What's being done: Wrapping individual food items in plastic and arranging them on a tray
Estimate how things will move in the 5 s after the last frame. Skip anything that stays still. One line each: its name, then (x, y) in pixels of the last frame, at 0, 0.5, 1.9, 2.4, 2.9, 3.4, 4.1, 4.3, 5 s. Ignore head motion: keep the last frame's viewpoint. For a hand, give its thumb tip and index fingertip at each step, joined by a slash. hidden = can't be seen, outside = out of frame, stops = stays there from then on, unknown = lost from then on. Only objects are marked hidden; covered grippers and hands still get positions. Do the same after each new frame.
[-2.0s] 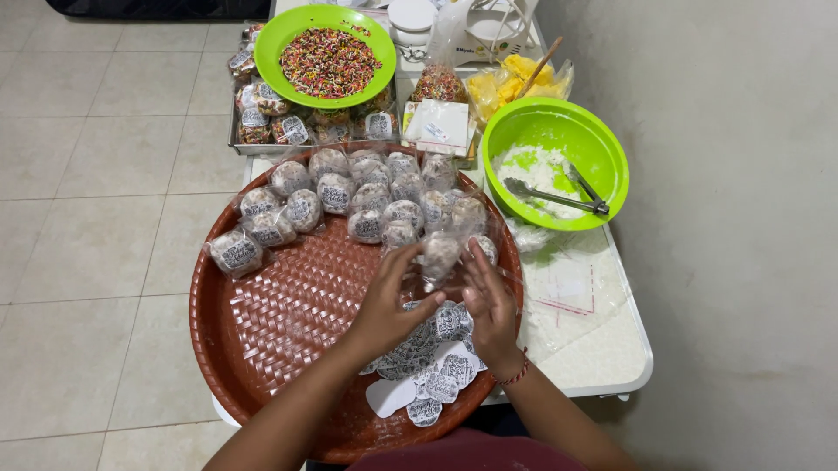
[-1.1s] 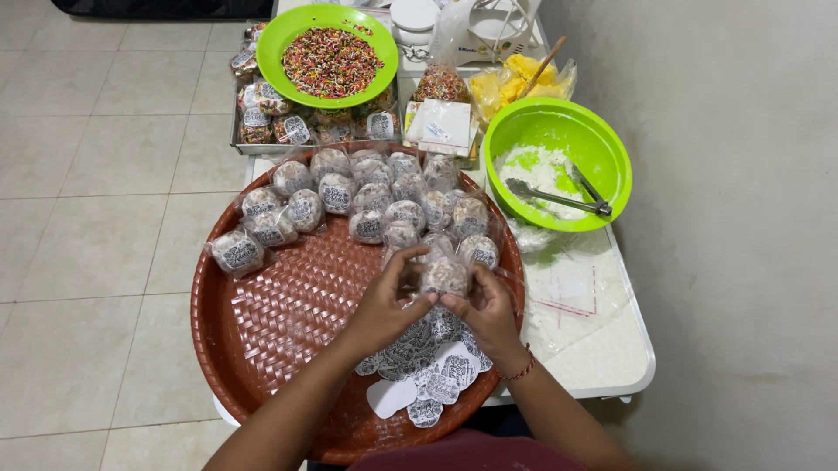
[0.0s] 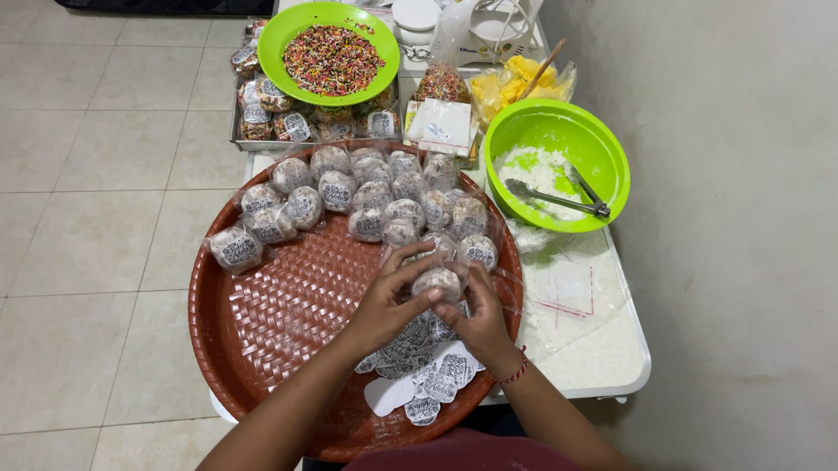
plastic-wrapped powdered doughnut: (437, 284) (442, 286) (429, 292) (428, 313) (430, 313) (430, 316) (419, 301) (414, 296) (407, 282)
left hand: (440, 292)/(442, 249) (420, 275)/(416, 262) (411, 271)/(414, 271) (424, 288)/(429, 280) (427, 297)/(438, 286) (427, 305)/(442, 296) (416, 283)/(421, 276) (407, 272)/(414, 268) (396, 263)/(400, 258)
right hand: (434, 307)/(442, 268) (430, 308)/(439, 271) (434, 303)/(433, 277) (448, 295)/(441, 287) (445, 287)/(446, 277) (453, 291)/(451, 291) (482, 281)/(482, 281) (498, 284)/(498, 282) (529, 284)/(529, 281)

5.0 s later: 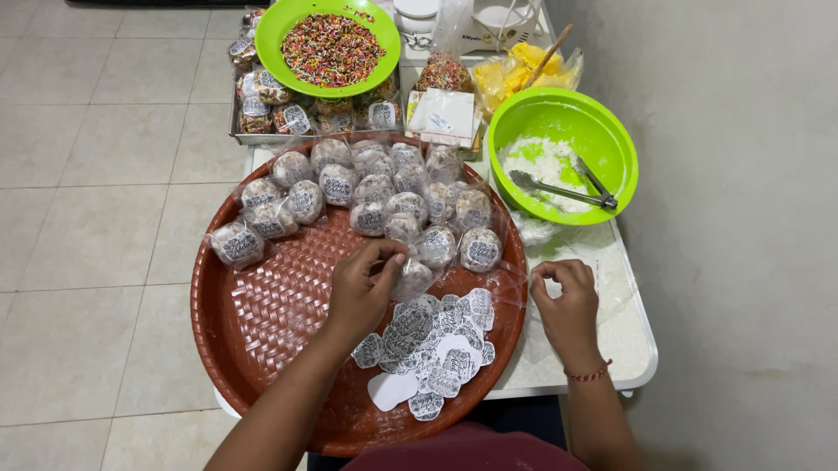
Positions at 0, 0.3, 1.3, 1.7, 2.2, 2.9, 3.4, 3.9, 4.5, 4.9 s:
plastic-wrapped powdered doughnut: (411, 277) (411, 279) (427, 289) (429, 293) (435, 291) (439, 298) (441, 300) (440, 296) (436, 302) (449, 295)
left hand: (400, 259)/(404, 254) (399, 258)/(404, 253) (410, 263)/(414, 257) (415, 266)/(420, 261) (425, 270)/(419, 273) (417, 276)/(426, 268) (423, 278)/(432, 266) (420, 277)/(425, 264) (418, 274)/(411, 273) (415, 277)/(419, 282)
right hand: (536, 279)/(536, 276) (542, 279)/(531, 271) (450, 289)/(457, 282) (452, 288)/(456, 287) (463, 283)/(461, 288) (465, 282)/(473, 285) (464, 283)/(474, 287) (464, 278)/(474, 282) (458, 281)/(471, 284) (469, 277)/(479, 279)

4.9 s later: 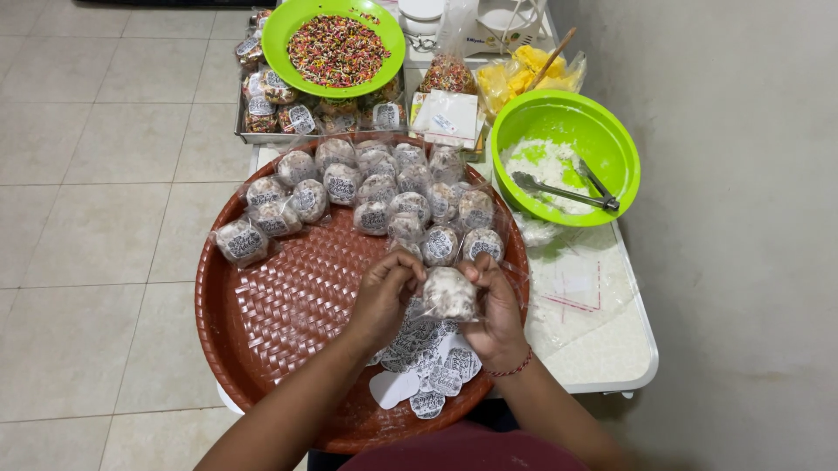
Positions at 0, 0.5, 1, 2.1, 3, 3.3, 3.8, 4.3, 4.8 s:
plastic-wrapped powdered doughnut: (449, 293) (457, 283) (423, 267) (433, 276) (256, 224) (281, 241) (285, 235) stops
left hand: (416, 274)/(420, 280) (427, 306)/(443, 247) (438, 295)/(429, 254) (439, 297)/(429, 274) (260, 243)/(239, 214) (279, 259)/(269, 234) (283, 245)/(275, 230) (284, 246)/(276, 224) (285, 188)/(263, 184)
right hand: (469, 275)/(479, 277) (486, 264)/(496, 270) (481, 261)/(475, 254) (439, 292)/(441, 268) (416, 307)/(425, 268) (412, 309)/(417, 279) (414, 307)/(415, 286) (417, 300)/(413, 289) (418, 296)/(413, 294)

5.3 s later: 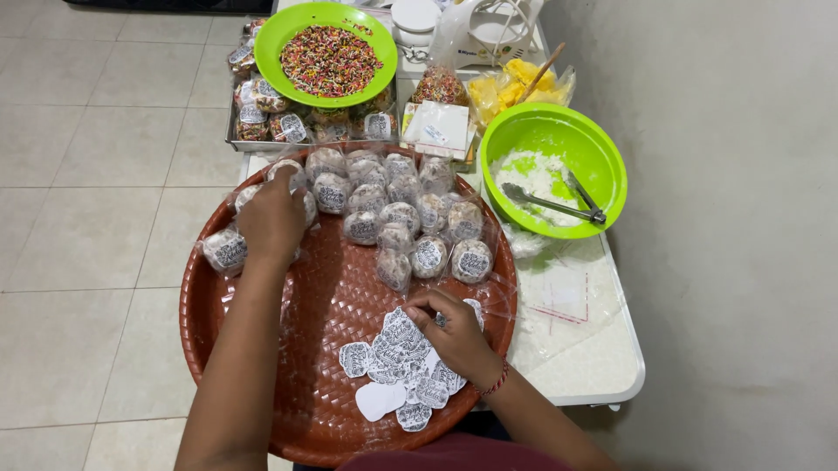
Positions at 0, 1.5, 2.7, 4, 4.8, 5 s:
plastic-wrapped powdered doughnut: (302, 207) (414, 304) (427, 293) (421, 298) (414, 296) (414, 296)
left hand: (302, 193)/(293, 174) (382, 255)/(398, 238) (416, 289)/(422, 255) (402, 265)/(422, 260) (398, 265)/(414, 262) (397, 264)/(412, 265)
right hand: (407, 307)/(402, 307) (414, 335)/(413, 300) (423, 306)/(430, 274) (449, 284)/(436, 277) (441, 284)/(429, 281) (441, 287)/(430, 288)

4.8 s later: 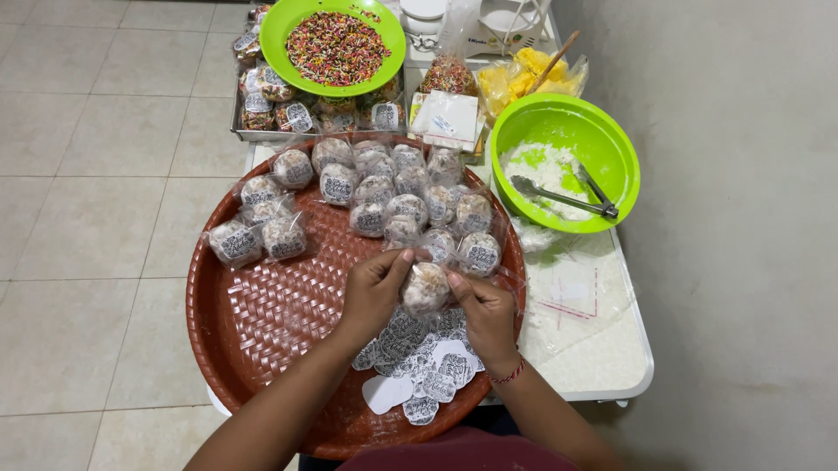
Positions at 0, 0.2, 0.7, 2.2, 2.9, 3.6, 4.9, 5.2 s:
plastic-wrapped powdered doughnut: (424, 288) (423, 288) (423, 290) hidden (390, 270) (387, 270) (421, 259) (435, 266)
left hand: (408, 257)/(424, 254) (407, 256)/(422, 257) (407, 258)/(422, 257) (423, 312)/(431, 310) (374, 250)/(394, 244) (368, 241)/(386, 237) (420, 288)/(389, 227) (414, 289)/(394, 230)
right hand: (451, 276)/(439, 273) (451, 279)/(440, 281) (451, 277)/(439, 290) (440, 292)/(441, 293) (531, 268)/(528, 264) (539, 287)/(517, 270) (427, 295)/(437, 254) (425, 293)/(438, 253)

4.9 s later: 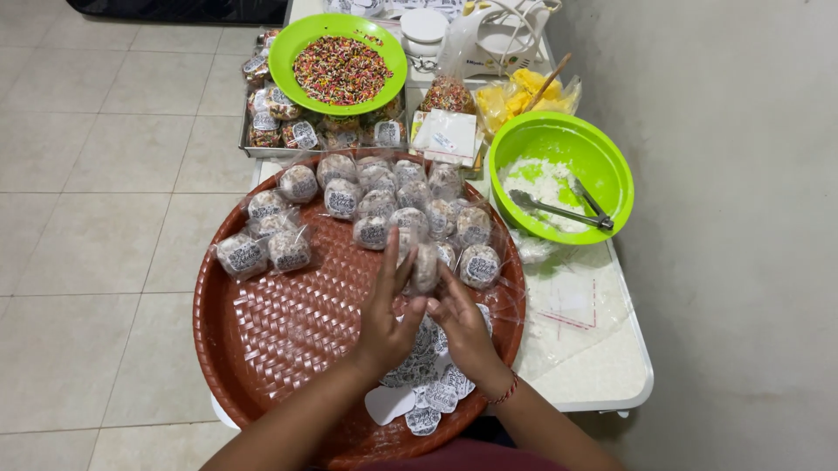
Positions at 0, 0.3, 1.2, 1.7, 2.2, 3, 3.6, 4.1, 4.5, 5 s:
plastic-wrapped powdered doughnut: (424, 268) (438, 276) (435, 294) (430, 295) (429, 296) (431, 288) (444, 282) stops
left hand: (424, 296)/(394, 237) (417, 298)/(398, 240) (424, 278)/(421, 273) (420, 272)/(419, 271) (425, 275)/(419, 270) (417, 270)/(413, 269) (427, 283)/(426, 270) (435, 285)/(429, 276) (432, 281)/(423, 276) (425, 275)/(418, 287)
right hand: (430, 304)/(439, 264) (428, 301)/(440, 264) (436, 307)/(436, 270) (445, 291)/(433, 285) (448, 291)/(435, 294) (458, 284)/(448, 271) (471, 281)/(465, 276) (469, 282)/(462, 272) (451, 292)/(458, 279) (462, 284)/(460, 291)

